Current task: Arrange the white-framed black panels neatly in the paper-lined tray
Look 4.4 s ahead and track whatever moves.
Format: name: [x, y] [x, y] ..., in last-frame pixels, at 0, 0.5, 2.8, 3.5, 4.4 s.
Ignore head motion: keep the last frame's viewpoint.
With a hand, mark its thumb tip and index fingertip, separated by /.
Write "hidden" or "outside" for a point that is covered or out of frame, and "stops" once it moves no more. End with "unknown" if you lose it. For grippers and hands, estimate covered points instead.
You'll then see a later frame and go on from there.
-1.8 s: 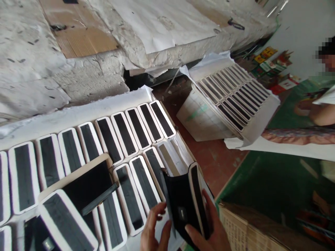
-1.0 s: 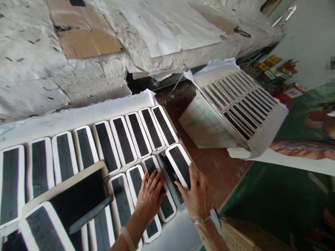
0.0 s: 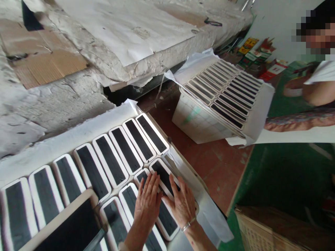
white-framed black panel: [68, 229] [68, 229] [202, 197] [188, 166] [181, 169]
left hand: [158, 191]/[159, 177] [158, 190]/[159, 176] [181, 211]/[185, 205] [170, 183]/[173, 169] [168, 173]/[170, 167]
right hand: [164, 194]/[171, 175] [169, 191]/[169, 176] [201, 206]/[216, 182] [186, 177]/[199, 159] [177, 182]/[185, 164]

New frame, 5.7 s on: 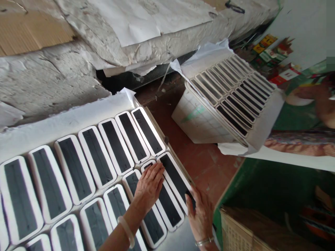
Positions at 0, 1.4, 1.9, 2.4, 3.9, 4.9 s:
left hand: [162, 178]/[166, 169] [144, 144]/[143, 133] [144, 140]/[141, 128] [143, 141]/[139, 127] [145, 139]/[142, 125] outside
right hand: [186, 196]/[190, 186] [154, 141]/[153, 131] [151, 127]/[149, 120] [140, 110]/[139, 107] [139, 107]/[137, 107] [89, 225]/[95, 219]

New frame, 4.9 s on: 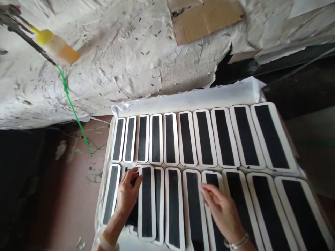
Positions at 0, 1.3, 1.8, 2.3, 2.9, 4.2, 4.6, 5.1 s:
white-framed black panel: [147, 202] [70, 250] outside outside [111, 198] [120, 190] [120, 193] [122, 195]
left hand: [142, 176]/[140, 170] [78, 234]/[77, 203] unknown

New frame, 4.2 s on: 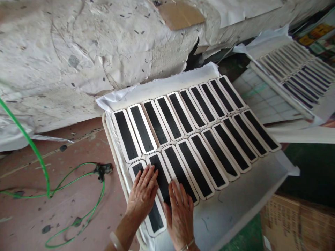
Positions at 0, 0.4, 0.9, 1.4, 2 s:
right hand: [166, 201]/[170, 184] [171, 204]/[176, 194] [180, 211]/[181, 218] [180, 208]/[181, 220] unknown

